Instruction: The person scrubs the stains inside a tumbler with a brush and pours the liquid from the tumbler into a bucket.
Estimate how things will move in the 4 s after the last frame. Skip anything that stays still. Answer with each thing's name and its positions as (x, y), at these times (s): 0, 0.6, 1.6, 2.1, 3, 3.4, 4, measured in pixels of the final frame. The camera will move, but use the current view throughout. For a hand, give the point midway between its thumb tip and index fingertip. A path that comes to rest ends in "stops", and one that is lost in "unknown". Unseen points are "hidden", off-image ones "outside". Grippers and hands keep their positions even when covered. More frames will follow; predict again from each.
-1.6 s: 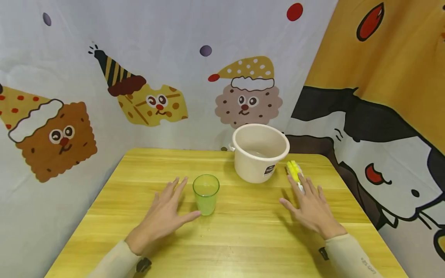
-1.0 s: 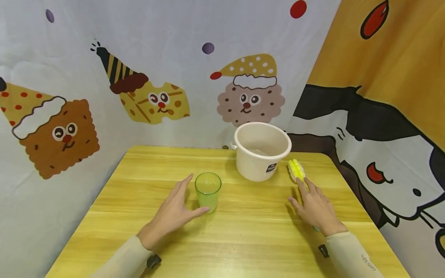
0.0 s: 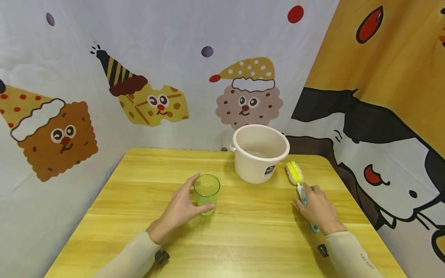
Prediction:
right hand: (302, 193) (302, 193) (303, 194) (304, 195) (304, 204) (302, 201) (299, 200)

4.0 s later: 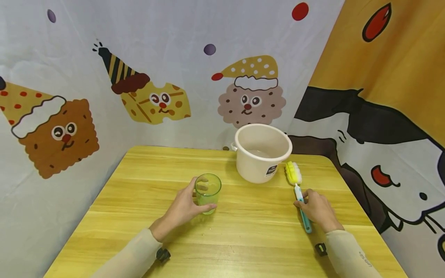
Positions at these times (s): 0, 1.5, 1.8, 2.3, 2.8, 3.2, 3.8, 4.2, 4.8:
yellow sponge brush with teal handle: (299, 195) (297, 194) (298, 191) (301, 183) (302, 178) (299, 173) (285, 171) (270, 168) (249, 171)
right hand: (301, 201) (299, 199) (299, 196) (301, 189) (302, 184) (300, 181) (286, 180) (272, 178) (252, 181)

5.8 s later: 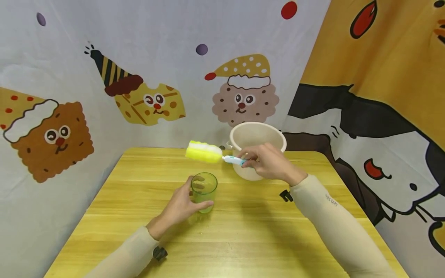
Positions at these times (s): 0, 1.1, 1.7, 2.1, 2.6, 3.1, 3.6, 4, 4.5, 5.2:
yellow sponge brush with teal handle: (228, 159) (227, 159) (223, 158) (213, 161) (209, 168) (208, 175) (207, 177) (207, 177) (205, 176) (205, 172)
right hand: (240, 164) (241, 153) (233, 149) (219, 154) (212, 166) (208, 172) (206, 176) (206, 177) (209, 173) (206, 166)

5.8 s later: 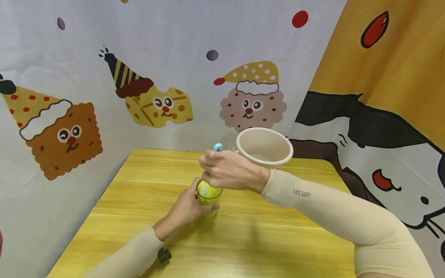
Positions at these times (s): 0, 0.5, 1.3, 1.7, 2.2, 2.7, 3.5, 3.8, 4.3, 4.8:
right hand: (215, 167) (215, 167) (220, 171) (218, 178) (215, 175) (213, 170) (219, 169) (222, 174) (220, 179) (217, 179)

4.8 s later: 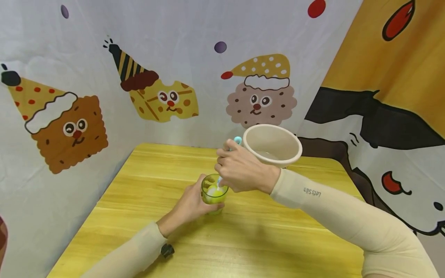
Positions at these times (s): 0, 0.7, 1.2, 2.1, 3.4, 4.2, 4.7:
right hand: (223, 178) (221, 169) (222, 168) (230, 169) (224, 180) stops

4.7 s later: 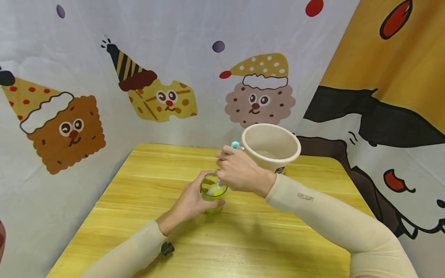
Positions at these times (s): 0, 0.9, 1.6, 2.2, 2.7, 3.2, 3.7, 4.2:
yellow sponge brush with teal handle: (222, 176) (229, 172) (226, 170) (226, 168) (222, 167) (222, 167) (223, 169) (222, 171)
right hand: (222, 180) (229, 175) (226, 173) (231, 164) (227, 165) (229, 167) (228, 173) (223, 172)

